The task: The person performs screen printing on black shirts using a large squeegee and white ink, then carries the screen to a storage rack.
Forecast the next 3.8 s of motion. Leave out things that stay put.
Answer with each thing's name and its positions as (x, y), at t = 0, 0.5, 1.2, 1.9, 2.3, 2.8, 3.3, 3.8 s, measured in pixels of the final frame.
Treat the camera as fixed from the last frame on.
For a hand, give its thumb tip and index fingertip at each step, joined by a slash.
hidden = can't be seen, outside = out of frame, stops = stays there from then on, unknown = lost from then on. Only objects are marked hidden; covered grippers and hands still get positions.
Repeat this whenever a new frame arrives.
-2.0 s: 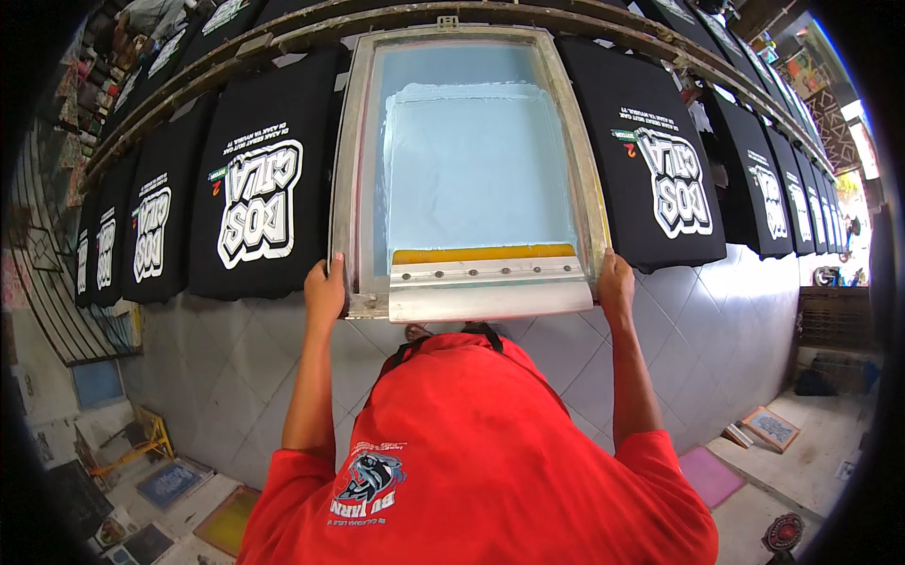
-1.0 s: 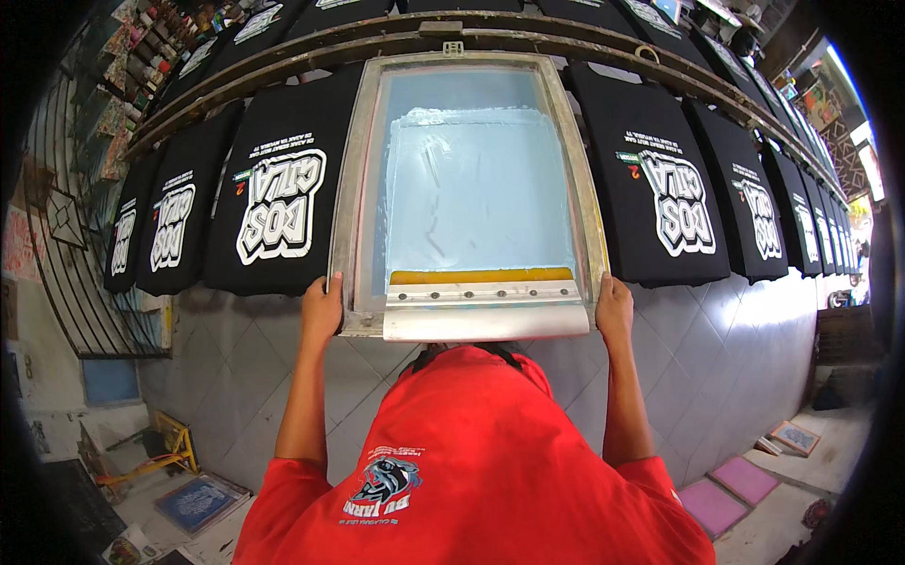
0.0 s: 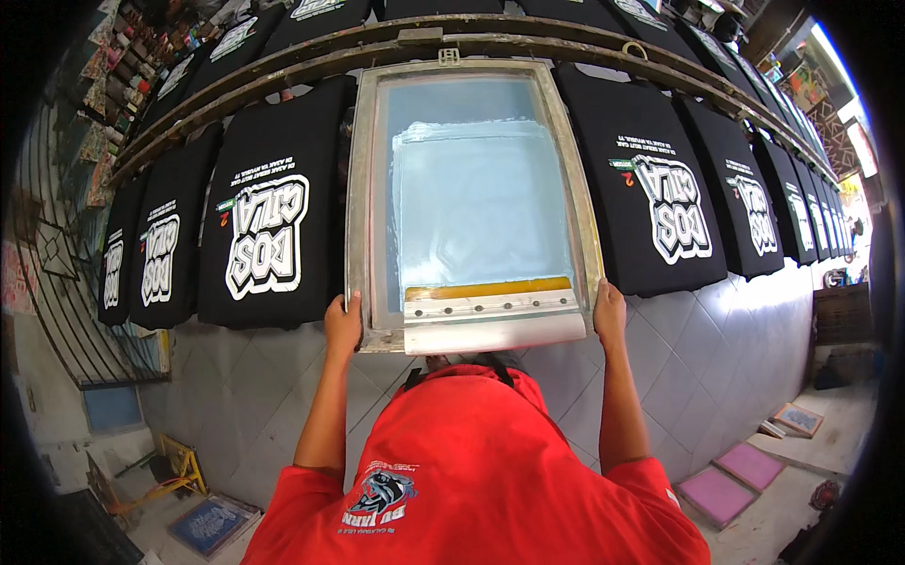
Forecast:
aluminum squeegee with yellow blade: (492, 315) (483, 316) (498, 291) (483, 174) (492, 279) (497, 304) (486, 248) (483, 140)
left hand: (358, 290)/(349, 298) (339, 315)/(353, 313) (427, 309)/(427, 289) (415, 180)/(413, 170) (421, 289)/(417, 278) (413, 315)/(422, 296) (418, 253)/(427, 234) (414, 153)/(419, 143)
right hand: (605, 279)/(597, 290) (559, 350)/(562, 320) (563, 295)/(563, 271) (551, 180)/(552, 168) (564, 284)/(569, 272) (573, 310)/(568, 291) (559, 245)/(551, 229) (546, 148)/(548, 136)

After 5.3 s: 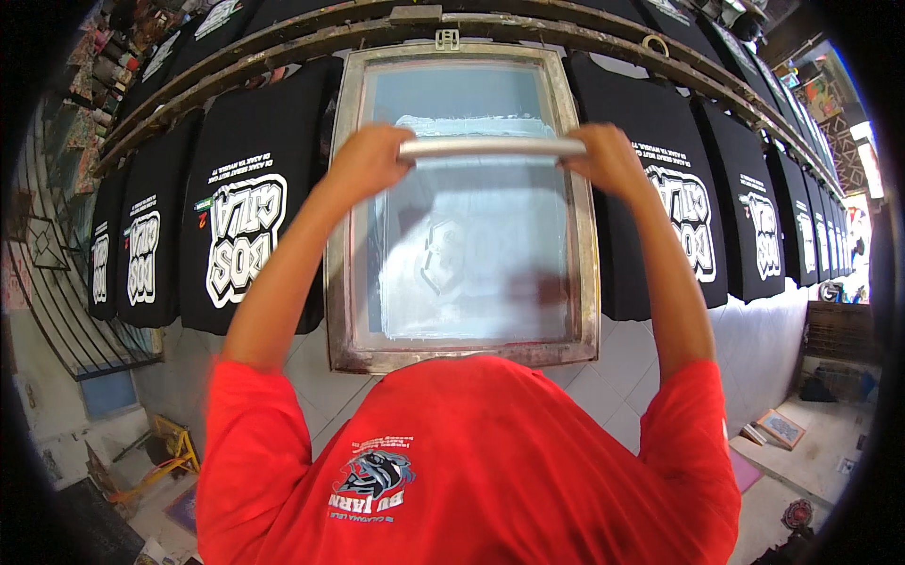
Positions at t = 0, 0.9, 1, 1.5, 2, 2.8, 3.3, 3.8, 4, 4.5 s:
metal-framed printing screen: (460, 198) (460, 198) (460, 198) (432, 208) (269, 220) stops
aluminum squeegee with yellow blade: (491, 150) (482, 338) (482, 335) (452, 358) (272, 353) (268, 336) (275, 336) (276, 336) (271, 337) (263, 342)
left hand: (407, 169)/(408, 150) (369, 336)/(339, 316) (341, 312)/(325, 307) (294, 322)/(300, 326) (179, 320)/(189, 322) (181, 306)/(190, 310) (186, 306)/(195, 310) (183, 310)/(198, 308) (188, 313)/(198, 309) (179, 329)/(169, 315)
right hand: (564, 168)/(566, 150) (586, 328)/(601, 309) (598, 307)/(596, 302) (591, 321)/(585, 328) (363, 329)/(372, 332) (348, 310)/(361, 322) (362, 311)/(372, 317) (370, 315)/(371, 316) (358, 332)/(363, 321) (295, 385)/(287, 359)

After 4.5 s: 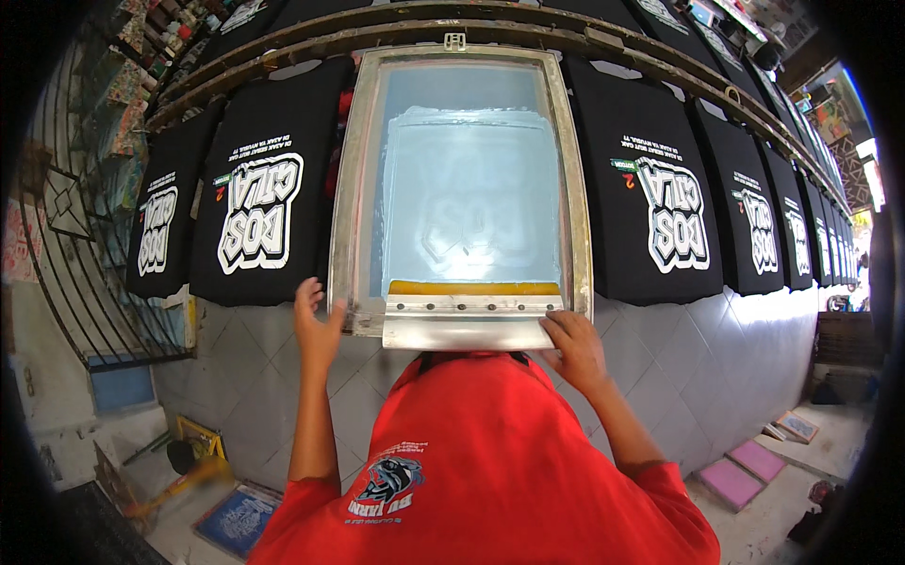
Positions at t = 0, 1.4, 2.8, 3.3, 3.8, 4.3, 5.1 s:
aluminum squeegee with yellow blade: (474, 315) (476, 186) (472, 279) (474, 124) (475, 322) (473, 243) (485, 246)
left hand: (342, 302)/(318, 283) (400, 196)/(400, 185) (402, 282)/(409, 267) (408, 136)/(414, 122) (397, 319)/(404, 306) (402, 245)/(412, 232) (397, 256)/(409, 233)
right hand: (540, 355)/(544, 323) (553, 198)/(552, 185) (543, 294)/(537, 264) (531, 141)/(532, 126) (550, 332)/(546, 309) (539, 253)/(538, 227) (563, 259)/(556, 233)

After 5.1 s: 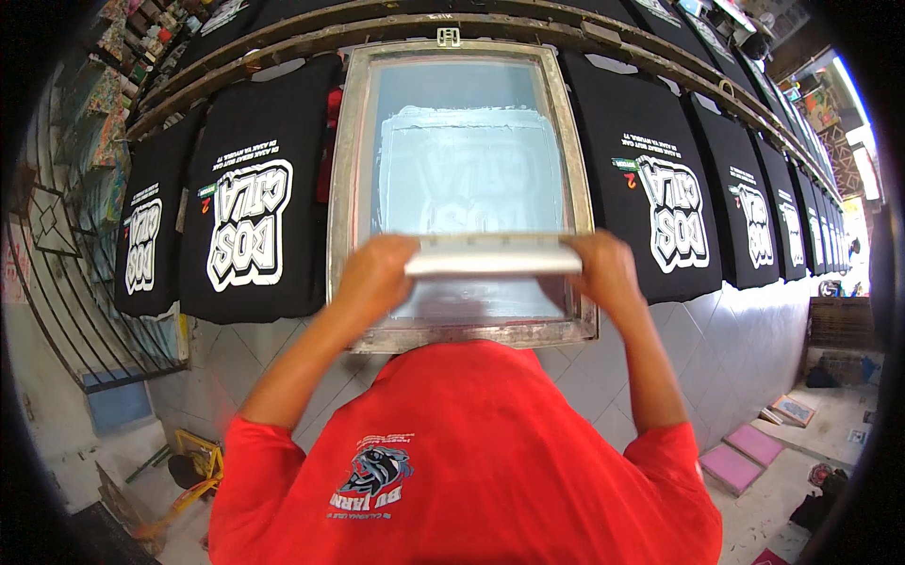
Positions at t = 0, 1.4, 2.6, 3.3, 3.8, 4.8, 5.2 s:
metal-framed printing screen: (458, 186) (345, 189) (267, 202) stops
aluminum squeegee with yellow blade: (492, 256) (358, 332) (267, 317) (243, 319) (245, 316) (253, 157) (231, 216)
left hand: (401, 269)/(414, 246) (224, 302)/(237, 305) (186, 291)/(195, 296) (179, 308)/(191, 303) (188, 306)/(194, 300) (214, 179)/(218, 162) (192, 232)/(197, 219)
right hand: (571, 268)/(564, 241) (498, 303)/(499, 306) (365, 294)/(376, 299) (295, 365)/(291, 338) (297, 346)/(287, 320) (306, 150)/(299, 140) (278, 219)/(286, 202)

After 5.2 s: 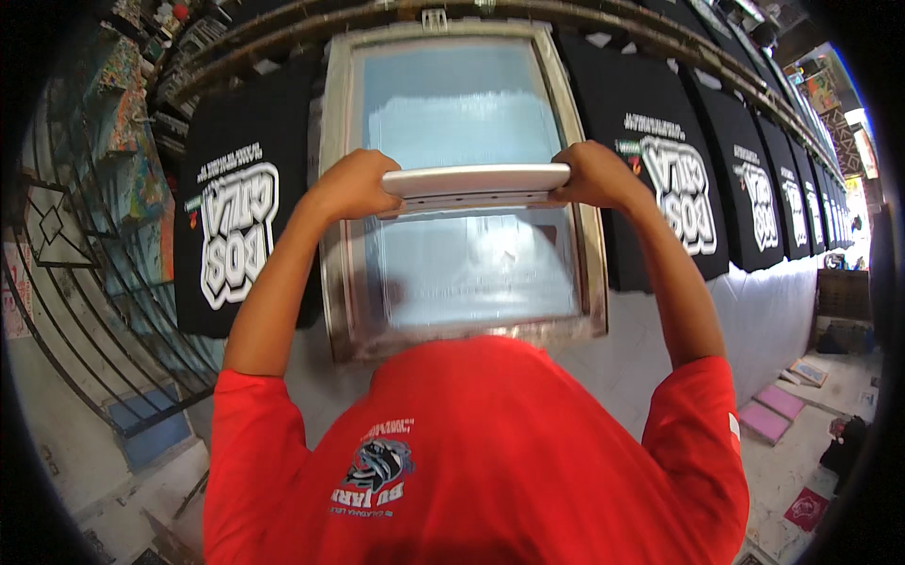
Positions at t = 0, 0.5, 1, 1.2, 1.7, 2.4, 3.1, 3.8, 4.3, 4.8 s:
aluminum squeegee with yellow blade: (477, 186) (484, 277) (485, 327) (481, 306) (467, 148) (488, 333) (486, 334) (470, 161) (484, 185) (493, 321)
left hand: (393, 207)/(391, 189) (407, 293)/(406, 277) (407, 342)/(413, 320) (407, 321)/(413, 303) (394, 166)/(403, 146) (411, 351)/(414, 329) (409, 349)/(417, 330) (397, 178)/(407, 158) (399, 208)/(401, 181) (443, 360)/(435, 327)
right hand: (557, 197)/(559, 179) (562, 276)/(561, 262) (565, 329)/(560, 309) (554, 319)/(554, 293) (538, 167)/(535, 143) (564, 339)/(561, 320) (565, 343)/(558, 321) (543, 174)/(538, 151) (575, 192)/(572, 170) (555, 342)/(566, 308)

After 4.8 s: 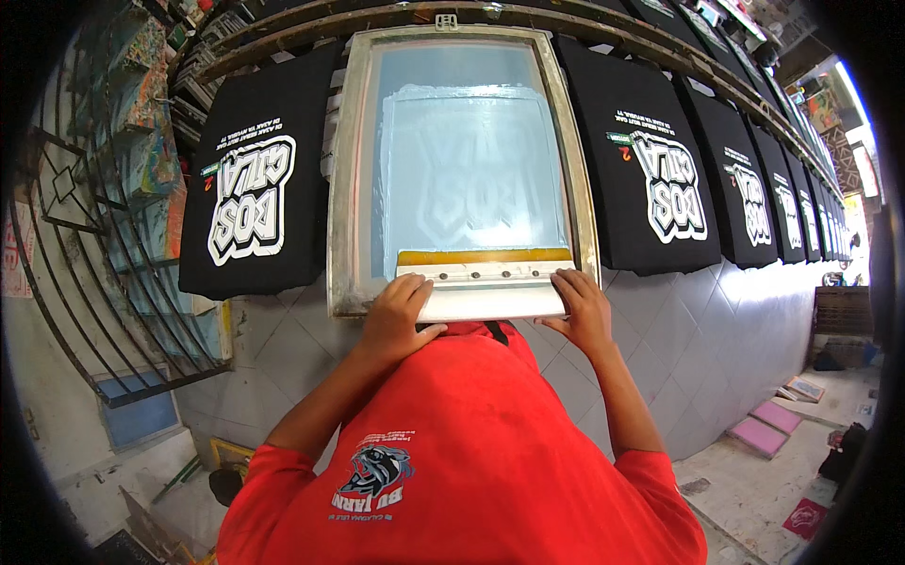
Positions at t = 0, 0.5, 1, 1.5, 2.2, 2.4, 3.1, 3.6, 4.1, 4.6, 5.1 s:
metal-framed printing screen: (460, 164) (455, 163) (378, 161) (255, 190) (258, 182) (258, 182) (266, 180) (254, 182) stops
aluminum squeegee with yellow blade: (488, 284) (486, 284) (391, 294) (254, 308) (260, 294) (263, 295) (272, 295) (253, 295) (243, 288) (245, 270) (267, 132)
left hand: (437, 320)/(432, 285) (335, 261)/(335, 269) (251, 271)/(258, 279) (173, 288)/(182, 294) (183, 275)/(190, 283) (185, 276)/(192, 283) (186, 288)/(198, 286) (178, 289)/(188, 282) (184, 284)/(191, 279) (197, 287)/(201, 261) (215, 154)/(217, 139)
right hand: (548, 312)/(559, 276) (594, 249)/(588, 261) (530, 263)/(526, 275) (354, 272)/(364, 284) (359, 259)/(367, 279) (361, 258)/(367, 277) (363, 278)/(364, 272) (310, 316)/(320, 287) (295, 315)/(285, 292) (296, 269)/(293, 254) (304, 126)/(301, 115)

